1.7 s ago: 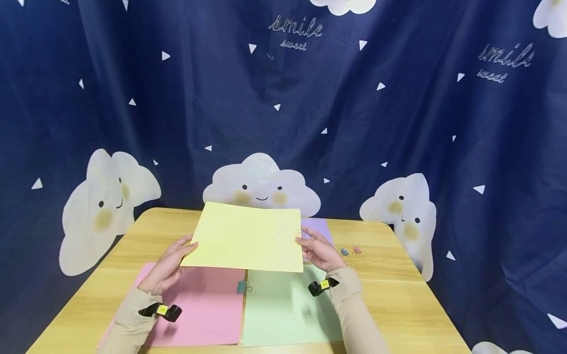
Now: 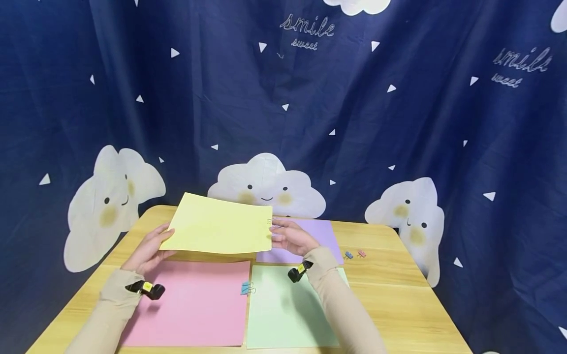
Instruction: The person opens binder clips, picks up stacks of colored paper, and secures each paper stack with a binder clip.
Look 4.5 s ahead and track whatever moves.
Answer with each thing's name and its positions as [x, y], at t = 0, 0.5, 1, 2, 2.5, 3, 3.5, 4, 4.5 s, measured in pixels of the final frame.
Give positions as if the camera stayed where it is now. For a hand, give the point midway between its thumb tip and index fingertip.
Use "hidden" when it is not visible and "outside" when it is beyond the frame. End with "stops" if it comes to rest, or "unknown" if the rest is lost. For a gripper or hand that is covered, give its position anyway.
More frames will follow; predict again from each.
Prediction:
yellow paper stack: [222, 225] [216, 229] [211, 235] stops
left hand: [170, 226] [167, 230] [163, 237] [157, 239] [159, 233] [157, 232] [156, 232] [158, 231] [169, 233]
right hand: [266, 227] [258, 232] [255, 239] [251, 239] [251, 238] [250, 238] [250, 237] [256, 235] [274, 231]

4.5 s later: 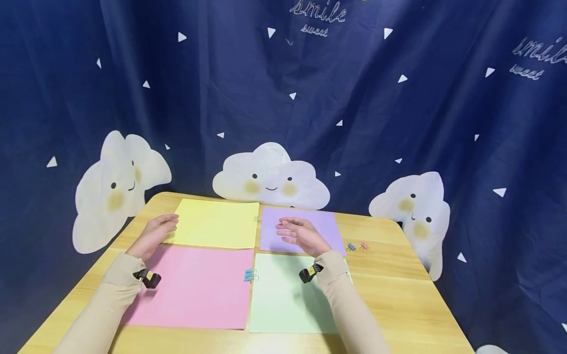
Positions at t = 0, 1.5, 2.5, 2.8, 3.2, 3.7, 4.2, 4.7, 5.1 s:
left hand: [174, 220] [235, 231] [261, 250] [261, 262] [259, 265] [258, 266] [259, 266] [260, 265] [263, 264]
right hand: [278, 222] [347, 228] [351, 238] [348, 242] [351, 244] [359, 246] [362, 247] stops

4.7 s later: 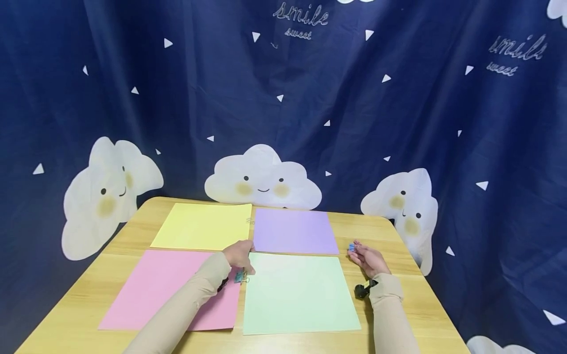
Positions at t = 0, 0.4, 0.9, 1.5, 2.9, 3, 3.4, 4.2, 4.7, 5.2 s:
light green paper stack: [299, 292] [299, 292] [299, 292] [292, 284] [294, 282] stops
small blue binder clip: [352, 248] [352, 247] [352, 247] [351, 247] [341, 246] [341, 246] [341, 245] [340, 246] [342, 249] [346, 249]
left hand: [251, 266] [255, 265] [255, 256] [248, 263] [256, 259] [257, 263] [261, 259] [256, 259] [253, 260] [253, 267]
right hand: [354, 246] [355, 246] [354, 246] [355, 247] [353, 246] [352, 245] [342, 244] [338, 246] [341, 244] [348, 243]

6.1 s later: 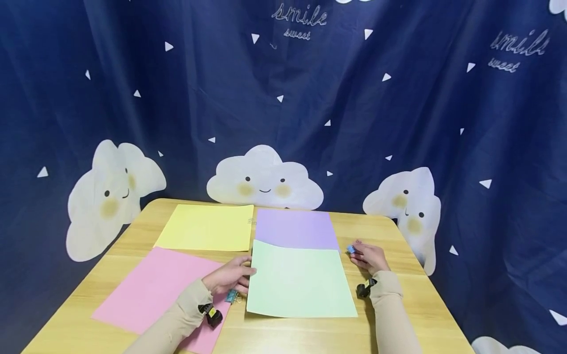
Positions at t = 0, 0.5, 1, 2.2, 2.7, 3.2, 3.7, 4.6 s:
light green paper stack: [299, 280] [300, 280] [299, 280] [298, 275] [297, 273] [295, 269] [293, 265] [289, 257]
small blue binder clip: [351, 250] [356, 248] [361, 245] stops
left hand: [255, 267] [255, 267] [256, 267] [253, 258] [251, 256] [249, 254] [249, 252] [243, 247]
right hand: [352, 244] [360, 245] [367, 246] stops

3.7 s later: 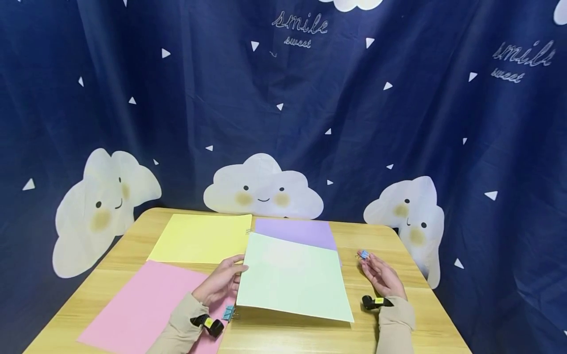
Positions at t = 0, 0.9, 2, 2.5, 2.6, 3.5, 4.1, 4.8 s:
light green paper stack: [293, 277] [289, 269] [284, 261] [282, 259] [282, 259] [280, 258] [277, 255] [274, 252]
small blue binder clip: [364, 255] [364, 254] [364, 244] [360, 239] [359, 239] [347, 237] [340, 238] [333, 241]
left hand: [247, 264] [242, 259] [235, 253] [234, 251] [234, 251] [232, 250] [230, 248] [224, 245]
right hand: [370, 256] [369, 256] [369, 246] [366, 243] [366, 242] [354, 240] [348, 241] [341, 242]

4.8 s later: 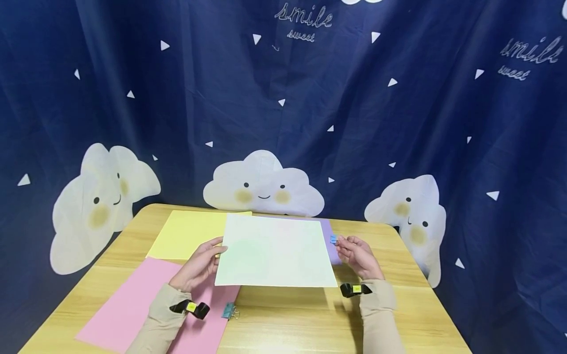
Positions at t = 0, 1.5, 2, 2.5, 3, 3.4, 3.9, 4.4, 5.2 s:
small blue binder clip: [334, 240] [329, 243] [327, 245] stops
right hand: [342, 241] [341, 246] [340, 247] [338, 247] [338, 248] [337, 248] [336, 248] [332, 244] [323, 245]

